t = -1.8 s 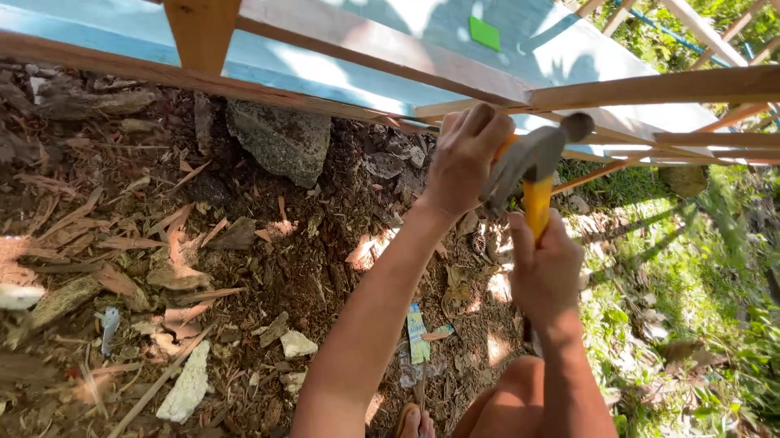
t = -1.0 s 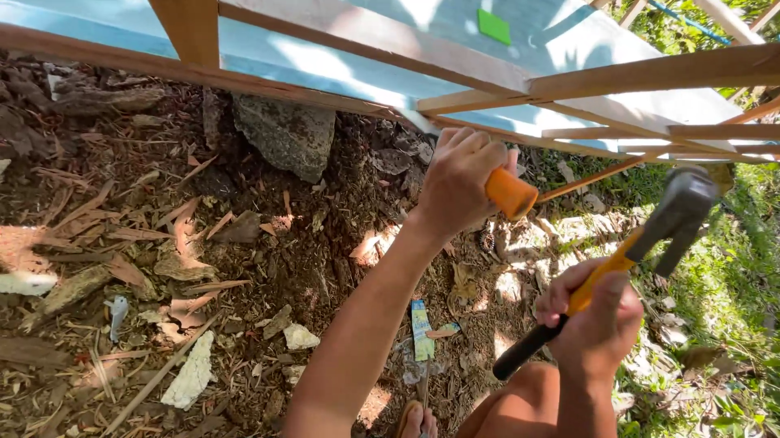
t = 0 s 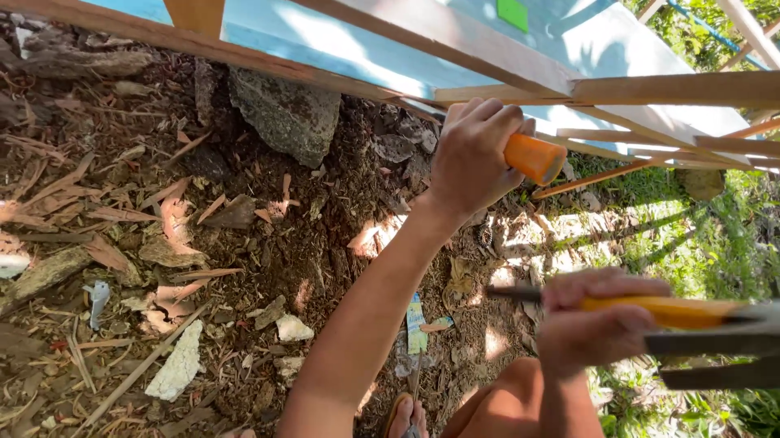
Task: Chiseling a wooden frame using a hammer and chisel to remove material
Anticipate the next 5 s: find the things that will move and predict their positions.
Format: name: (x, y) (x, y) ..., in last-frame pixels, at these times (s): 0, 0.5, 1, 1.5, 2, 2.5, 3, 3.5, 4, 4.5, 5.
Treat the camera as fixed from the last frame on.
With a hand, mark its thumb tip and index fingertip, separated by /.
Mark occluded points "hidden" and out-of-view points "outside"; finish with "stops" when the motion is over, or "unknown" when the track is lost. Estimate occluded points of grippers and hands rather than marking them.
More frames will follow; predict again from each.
orange-handled chisel: (522, 153) (550, 218) (539, 160) (545, 203) (543, 182) (546, 171) (543, 174) (525, 171) (531, 161) (536, 138) (519, 240)
claw hammer with yellow and black handle: (658, 313) (638, 302) (565, 228) (615, 272) (602, 319) (599, 303) (605, 304) (595, 290) (593, 295) (559, 219) (565, 278)
left hand: (527, 142)/(521, 131) (559, 186)/(544, 193) (564, 156)/(544, 137) (557, 171)/(542, 174) (545, 154)/(533, 154) (555, 147)/(534, 146) (550, 143)/(534, 144) (530, 141)/(518, 145) (533, 139)/(519, 141) (551, 137)/(528, 121) (536, 209)/(513, 211)
right hand: (590, 286)/(573, 286) (652, 305)/(602, 309) (553, 238)/(541, 275) (615, 276)/(570, 291) (606, 338)/(579, 307) (587, 303)/(563, 285) (618, 323)/(584, 297) (583, 304)/(556, 286) (587, 306)/(565, 289) (538, 241)/(522, 271) (572, 273)/(543, 292)

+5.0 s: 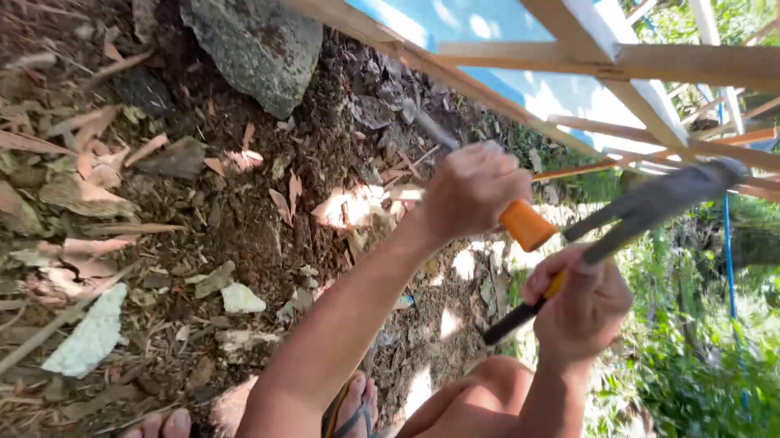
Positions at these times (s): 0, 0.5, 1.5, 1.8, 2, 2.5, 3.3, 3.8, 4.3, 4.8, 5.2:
orange-handled chisel: (518, 219) (551, 156) (500, 223) (515, 259) (459, 249) (445, 219) (492, 147) (421, 212) (425, 216) (428, 207) (425, 205)
claw hammer with yellow and black handle: (579, 265) (584, 267) (620, 297) (696, 368) (629, 395) (599, 386) (480, 250) (457, 293) (473, 256) (451, 280) (466, 268)
left hand: (542, 187)/(516, 186) (568, 130)/(555, 127) (504, 213)/(495, 211) (517, 247)/(515, 244) (463, 249)/(466, 240) (442, 208)/(454, 210) (511, 164)/(494, 156) (448, 208)/(433, 195) (434, 207)/(431, 205) (428, 184)/(441, 187) (437, 211)/(435, 206)
right hand: (594, 261)/(546, 278) (596, 275)/(554, 267) (650, 290)/(592, 306) (690, 362)/(677, 363) (685, 371)/(683, 389) (614, 328)/(612, 356) (476, 272)/(494, 266) (451, 303)/(470, 273) (468, 276)/(486, 274) (451, 295)/(471, 270) (459, 290)/(481, 282)

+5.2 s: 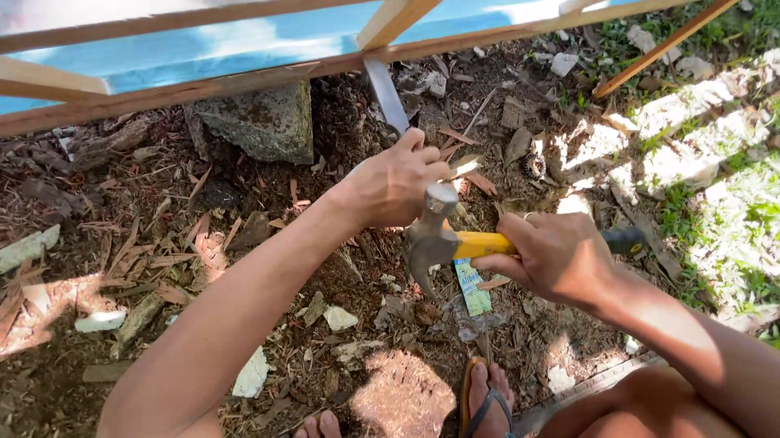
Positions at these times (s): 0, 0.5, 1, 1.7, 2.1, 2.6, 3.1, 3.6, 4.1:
orange-handled chisel: (420, 198) (437, 205) (432, 203) (425, 207) (424, 193) (439, 202) (450, 209) (479, 182) (472, 185)
claw hammer with yellow and black handle: (487, 245) (495, 268) (494, 232) (495, 269) (487, 227) (503, 248) (516, 238) (534, 256) (539, 245)
left hand: (436, 198)/(432, 195) (453, 179)/(441, 185) (447, 178)/(436, 183) (436, 186)/(427, 185) (437, 178)/(425, 181) (457, 182)/(440, 185) (457, 188)/(460, 188) (494, 162)/(481, 164) (485, 162)/(476, 167)
right hand: (483, 272)/(515, 252) (482, 291)/(524, 261) (489, 255)/(519, 231) (491, 284)/(517, 252) (484, 252)/(516, 228) (502, 273)/(536, 247) (512, 261)/(542, 235) (528, 273)/(540, 240) (527, 256)/(549, 234)

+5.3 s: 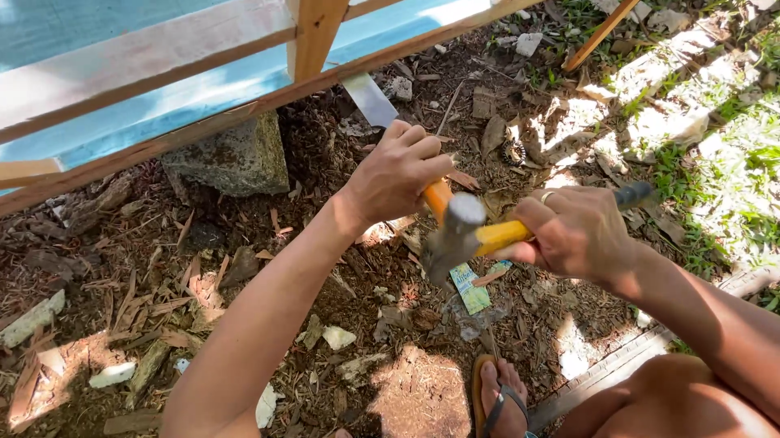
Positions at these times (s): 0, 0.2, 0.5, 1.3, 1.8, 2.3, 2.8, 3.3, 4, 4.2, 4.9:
orange-handled chisel: (436, 195) (431, 180) (475, 198) (259, 152) (246, 127) (141, 171) (122, 203) (145, 173) (113, 172) (214, 244) (107, 232)
claw hammer with yellow and black handle: (503, 235) (485, 218) (505, 223) (438, 282) (413, 285) (411, 294) outside (282, 297) (353, 280) (285, 259) (245, 267)
left hand: (445, 175)/(435, 177) (443, 164)/(436, 169) (475, 205)/(471, 190) (277, 139)/(257, 129) (237, 87)/(208, 100) (126, 147)/(125, 152) (76, 188)/(114, 172) (131, 155)/(119, 151) (95, 146)/(96, 168) (164, 204)/(186, 208) (62, 231)/(106, 202)
right hand: (506, 258)/(529, 230) (487, 246)/(512, 222) (499, 242)/(523, 235) (443, 296)/(458, 304) (405, 312)/(411, 315) (413, 316)/(400, 334) outside/(315, 411) (275, 331)/(314, 322) (338, 315)/(363, 268) (290, 284)/(309, 302) (237, 308)/(301, 314)

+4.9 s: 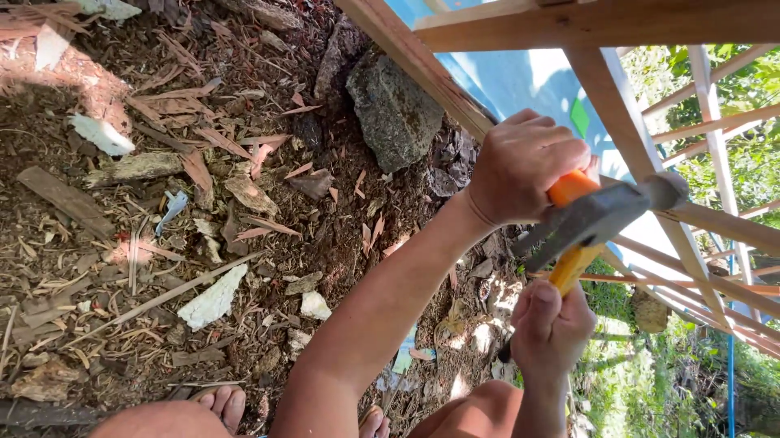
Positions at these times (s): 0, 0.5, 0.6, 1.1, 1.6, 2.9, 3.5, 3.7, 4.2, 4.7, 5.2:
orange-handled chisel: (565, 187) (586, 170) (584, 179) (558, 192) (565, 198) (586, 206) (619, 219) (629, 225) (638, 215) (640, 207) (628, 202)
claw hammer with yellow and black handle: (567, 270) (610, 297) (667, 367) (673, 362) (682, 375) (635, 348) (687, 383) (670, 371) (655, 355) outside (708, 426)
left hand: (608, 188)/(574, 173) (603, 161)/(594, 149) (599, 165)/(589, 153) (599, 184)/(566, 169) (596, 186)/(575, 170) (624, 196)/(594, 180) (651, 215)/(623, 201) (649, 218)/(633, 207) (661, 209)/(638, 197) (680, 206)/(634, 197) (658, 201)/(626, 191)
right hand: (553, 288)/(523, 313) (605, 304)/(561, 322) (606, 330)/(571, 315) (657, 364)/(623, 349) (683, 377)/(628, 355) (639, 361)/(589, 348) (683, 400)/(622, 373) (669, 383)/(614, 367) (623, 350)/(591, 341) (673, 369)/(677, 393) (707, 417)/(723, 404)

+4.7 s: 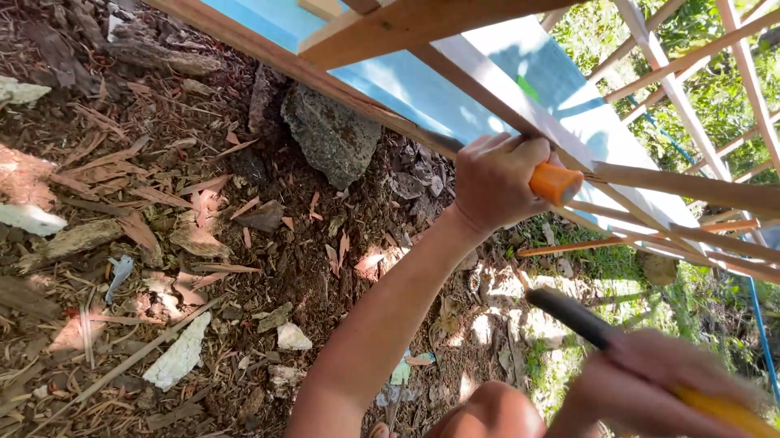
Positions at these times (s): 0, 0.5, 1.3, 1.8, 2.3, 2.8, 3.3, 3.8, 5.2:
orange-handled chisel: (546, 180) (538, 177) (463, 254) (549, 187) (539, 191) (550, 188) (546, 186) (542, 184) (535, 179)
claw hammer with yellow and black handle: (689, 397) (667, 386) (559, 290) (573, 320) (640, 357) (638, 361) (631, 361) (561, 264) (587, 292)
left hand: (581, 172)/(540, 171) (564, 170)/(534, 166) (492, 260)/(467, 257) (557, 153)/(550, 161) (547, 152)/(533, 170) (551, 144)/(542, 158) (546, 145)/(538, 159) (540, 144)/(534, 156) (536, 150)/(526, 144)
right hand: (620, 334)/(624, 360) (664, 377)/(678, 361) (550, 305)/(521, 336) (577, 327)/(536, 331) (636, 374)/(591, 346) (641, 378)/(593, 343) (636, 383)/(594, 343) (559, 282)/(531, 310) (567, 297)/(542, 312)

